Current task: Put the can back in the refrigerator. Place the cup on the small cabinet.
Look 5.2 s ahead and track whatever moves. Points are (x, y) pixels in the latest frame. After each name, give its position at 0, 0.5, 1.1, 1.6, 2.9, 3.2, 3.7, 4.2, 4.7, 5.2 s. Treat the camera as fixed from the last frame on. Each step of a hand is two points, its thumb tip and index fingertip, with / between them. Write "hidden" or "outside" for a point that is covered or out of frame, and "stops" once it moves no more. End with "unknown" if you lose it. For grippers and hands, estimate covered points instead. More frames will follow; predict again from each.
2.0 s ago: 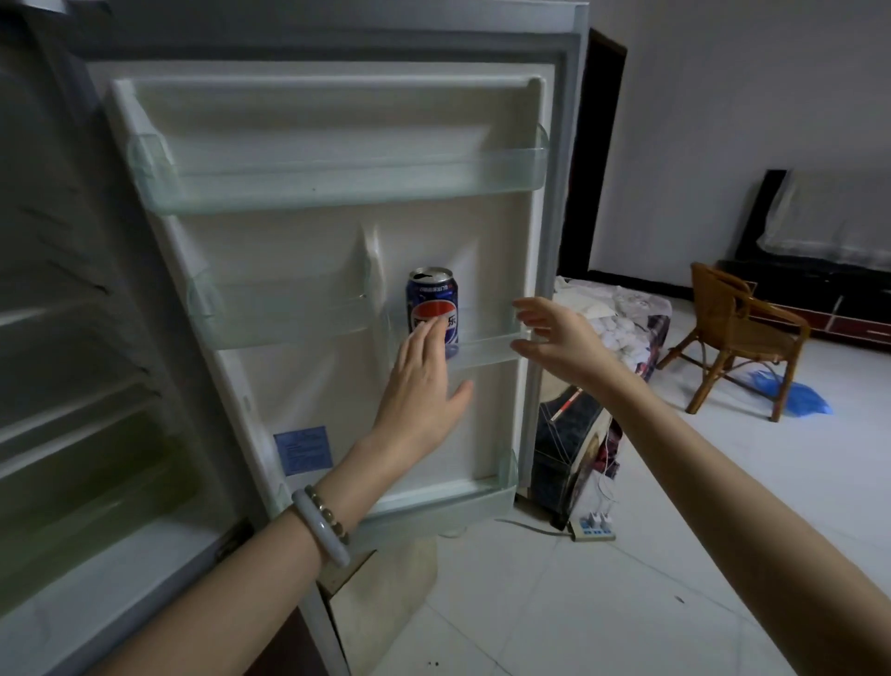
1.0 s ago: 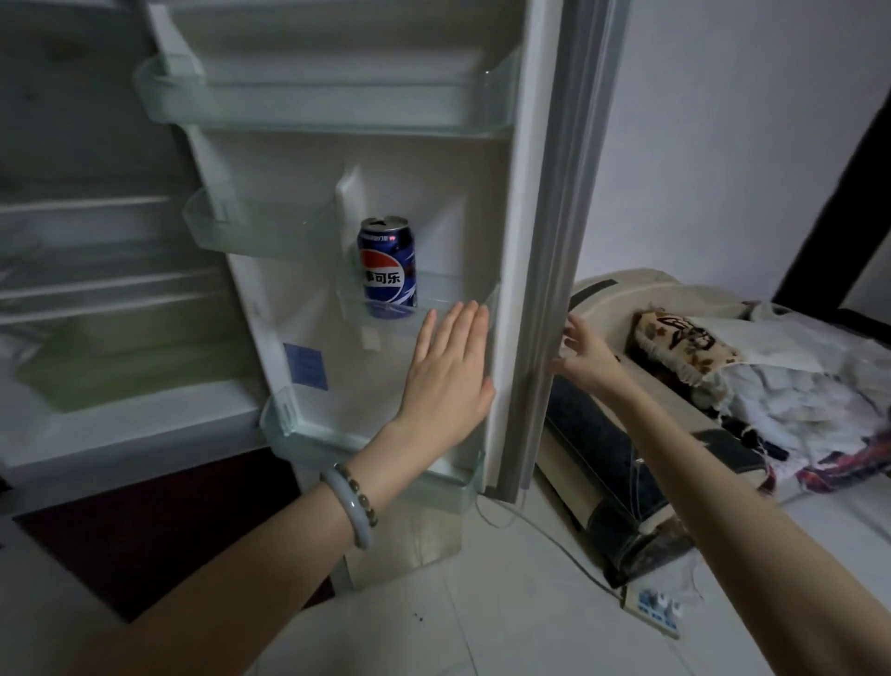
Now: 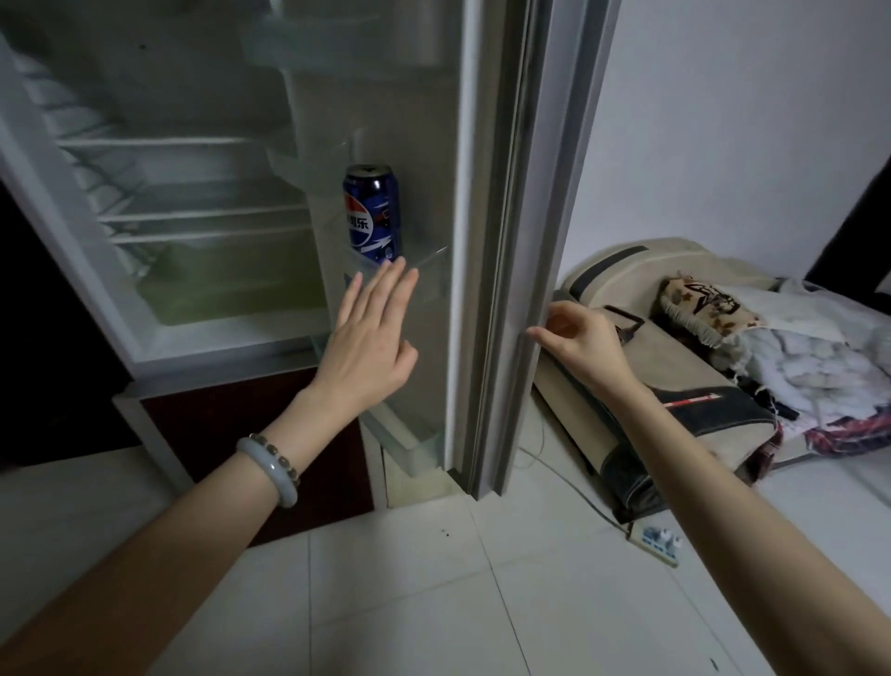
dark red upper refrigerator door: (432, 209) (321, 238) (140, 179) (108, 147) (125, 150) (102, 160) (102, 160) (102, 160) hidden hidden
left hand: (407, 339)/(409, 269) (293, 431)/(286, 342) (43, 402)/outside outside (11, 264)/outside (11, 282)/outside (106, 322)/(110, 271) (206, 511)/(248, 426) outside unknown
right hand: (523, 329)/(536, 314) (349, 388)/(355, 338) (135, 398)/(92, 323) (62, 348)/(13, 285) (76, 290)/(52, 237) (37, 273)/(44, 224) (126, 324)/(144, 274) (217, 534)/(278, 474) unknown

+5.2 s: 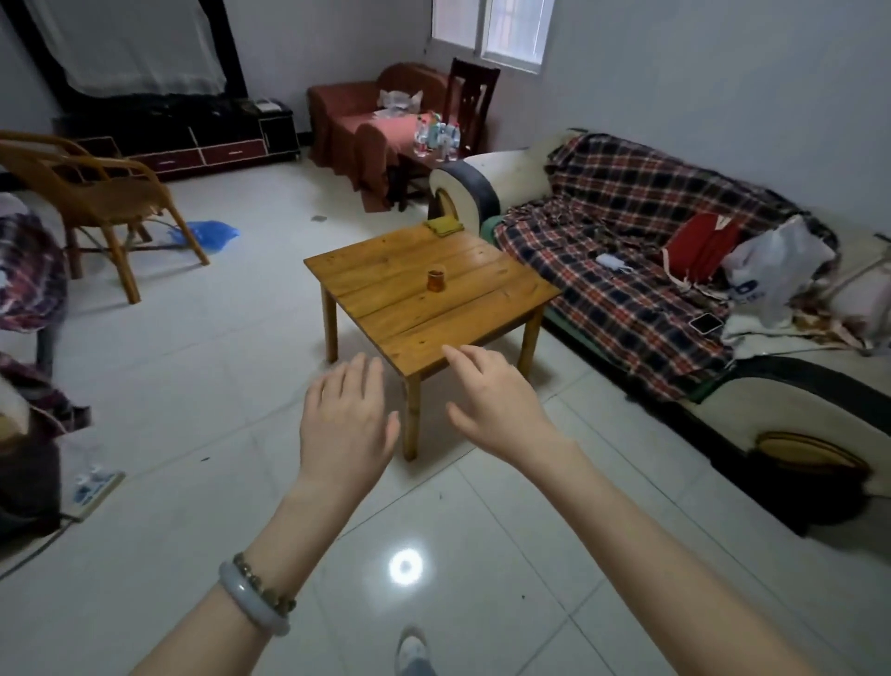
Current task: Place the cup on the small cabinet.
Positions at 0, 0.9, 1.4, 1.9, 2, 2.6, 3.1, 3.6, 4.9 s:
clear plastic cup of brown drink: (436, 280) (436, 280) (436, 280) (436, 280) (436, 280) (436, 280) (434, 278) (426, 233) (376, 298)
left hand: (384, 432)/(367, 377) (488, 265)/(475, 244) (484, 253)/(467, 237) (451, 251)/(434, 240) (445, 256)/(430, 245) (442, 287)/(421, 279) (444, 274)/(426, 274) (444, 225)/(420, 220) (406, 273)/(370, 281)
right hand: (448, 397)/(445, 340) (525, 248)/(517, 222) (512, 238)/(501, 222) (476, 228)/(463, 218) (471, 229)/(459, 219) (452, 276)/(440, 268) (444, 277)/(436, 273) (435, 235)/(424, 231) (408, 286)/(384, 312)

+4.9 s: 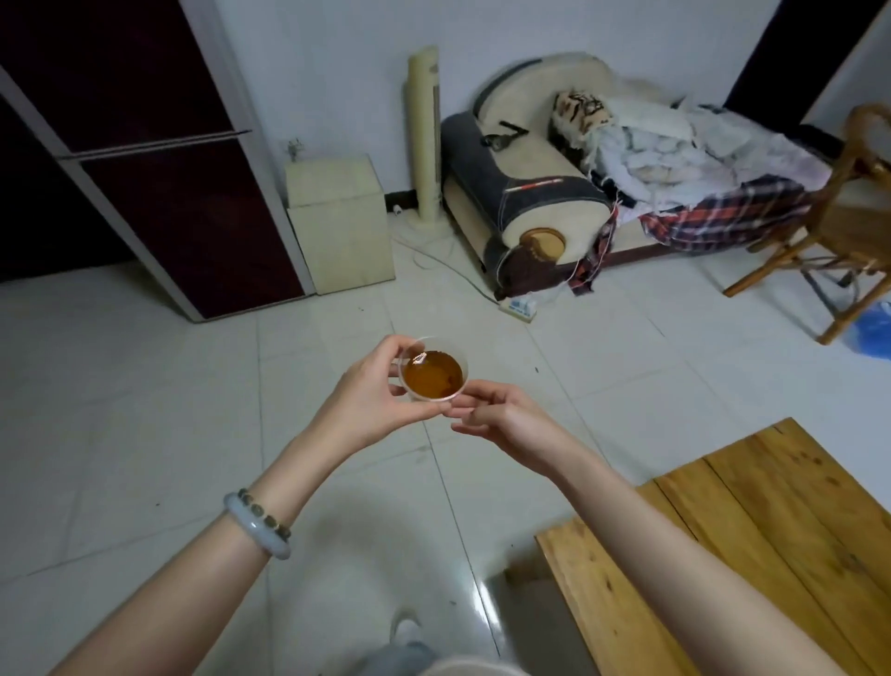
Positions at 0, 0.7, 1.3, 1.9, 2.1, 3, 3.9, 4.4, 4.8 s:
clear plastic cup of brown drink: (433, 371) (304, 239) (294, 149) (277, 80) (280, 72) (316, 121) (324, 166) (324, 168) (321, 157)
left hand: (452, 404)/(426, 346) (318, 251)/(293, 222) (305, 154)/(284, 139) (284, 85)/(270, 67) (286, 76)/(273, 62) (321, 119)/(312, 112) (329, 166)/(321, 158) (328, 174)/(319, 168) (312, 136)/(304, 128)
right hand: (470, 427)/(443, 399) (331, 268)/(317, 263) (320, 169)/(305, 164) (298, 99)/(286, 93) (298, 89)/(287, 84) (330, 129)/(325, 131) (335, 174)/(331, 175) (336, 175)/(333, 177) (330, 134)/(328, 136)

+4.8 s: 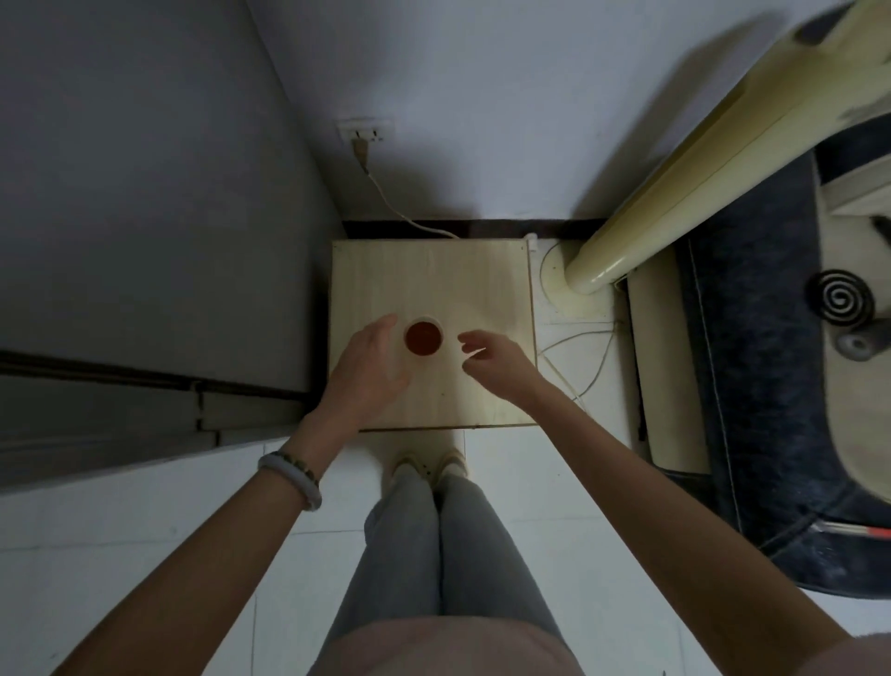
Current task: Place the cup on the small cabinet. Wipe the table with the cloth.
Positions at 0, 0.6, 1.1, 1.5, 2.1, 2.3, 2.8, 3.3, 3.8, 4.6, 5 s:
left hand: (414, 366)/(395, 310) (571, 405)/(645, 314) outside outside unknown
right hand: (467, 364)/(459, 335) (740, 442)/(771, 334) outside outside unknown

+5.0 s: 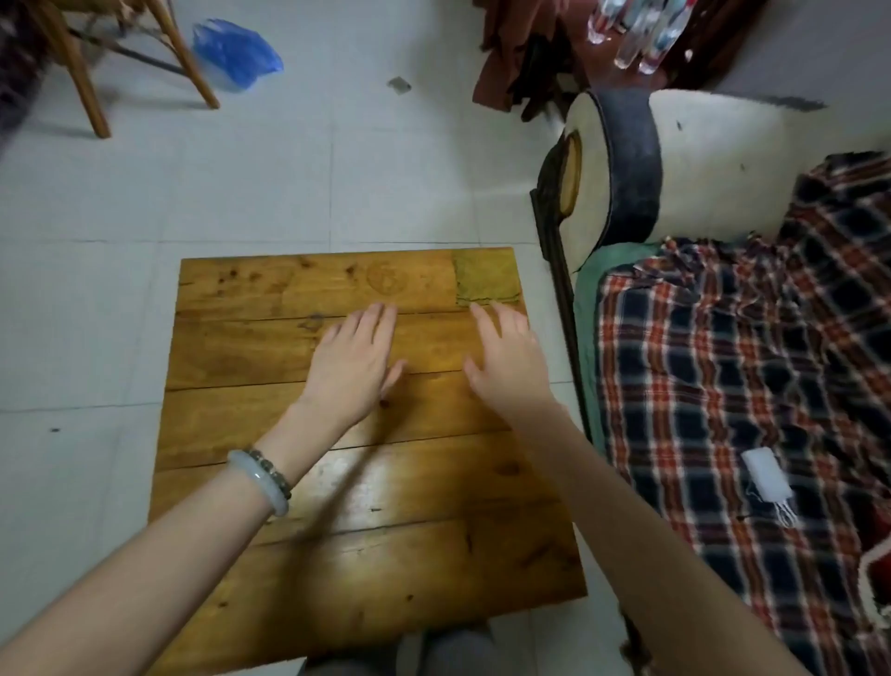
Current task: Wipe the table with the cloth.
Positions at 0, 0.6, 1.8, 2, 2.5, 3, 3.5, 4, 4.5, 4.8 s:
yellow-green folded cloth: (487, 276) (484, 275) (437, 316) (424, 326) (345, 414) (372, 466) (447, 422) (378, 472) (417, 458) (345, 487)
left hand: (398, 367)/(382, 312) (398, 344)/(384, 314) (343, 409)/(318, 386) (295, 444)/(274, 423) (250, 508)/(241, 473) (302, 543)/(276, 495) (321, 556)/(289, 495) stops
right hand: (469, 345)/(476, 294) (463, 289)/(485, 262) (412, 331)/(413, 303) (398, 344)/(396, 316) (311, 446)/(308, 411) (356, 508)/(341, 474) (411, 430)/(419, 398) (361, 515)/(347, 480) (379, 479)/(388, 442) (317, 531)/(313, 491)

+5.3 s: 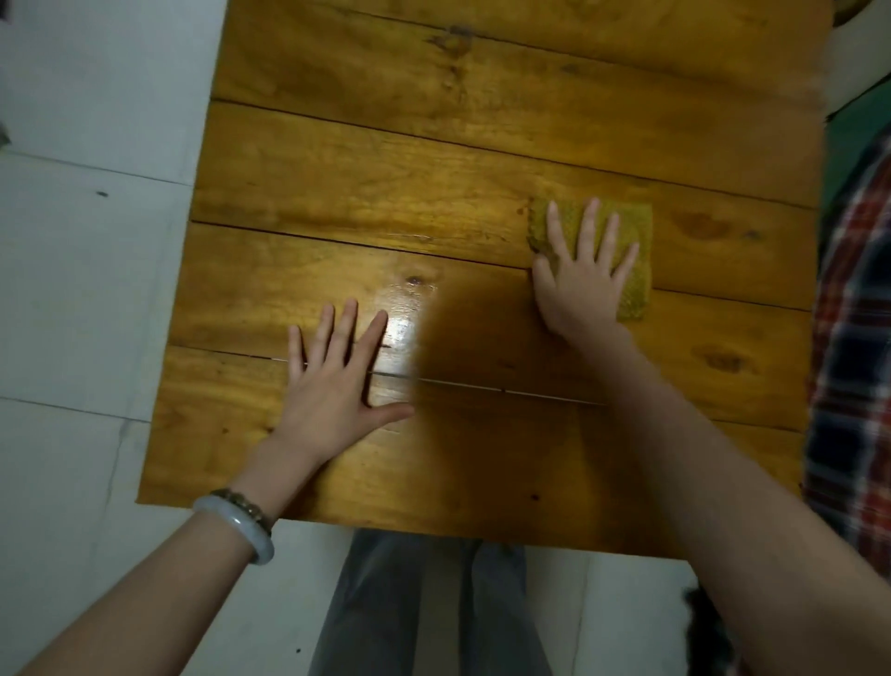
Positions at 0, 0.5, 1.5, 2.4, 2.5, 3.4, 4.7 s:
yellow-green folded cloth: (590, 256) (508, 369) (433, 284) (251, 300) (228, 362) (480, 431) (665, 468)
left hand: (418, 408)/(381, 309) (353, 410)/(310, 327) (252, 455)/(197, 400) (239, 509)/(159, 441) (225, 511)/(141, 440) (302, 505)/(264, 433) (467, 495)/(437, 420)
right hand: (537, 253)/(556, 205) (480, 411)/(461, 351) (388, 314)/(384, 261) (195, 349)/(190, 291) (187, 424)/(175, 369) (462, 489)/(427, 436) (641, 527)/(612, 475)

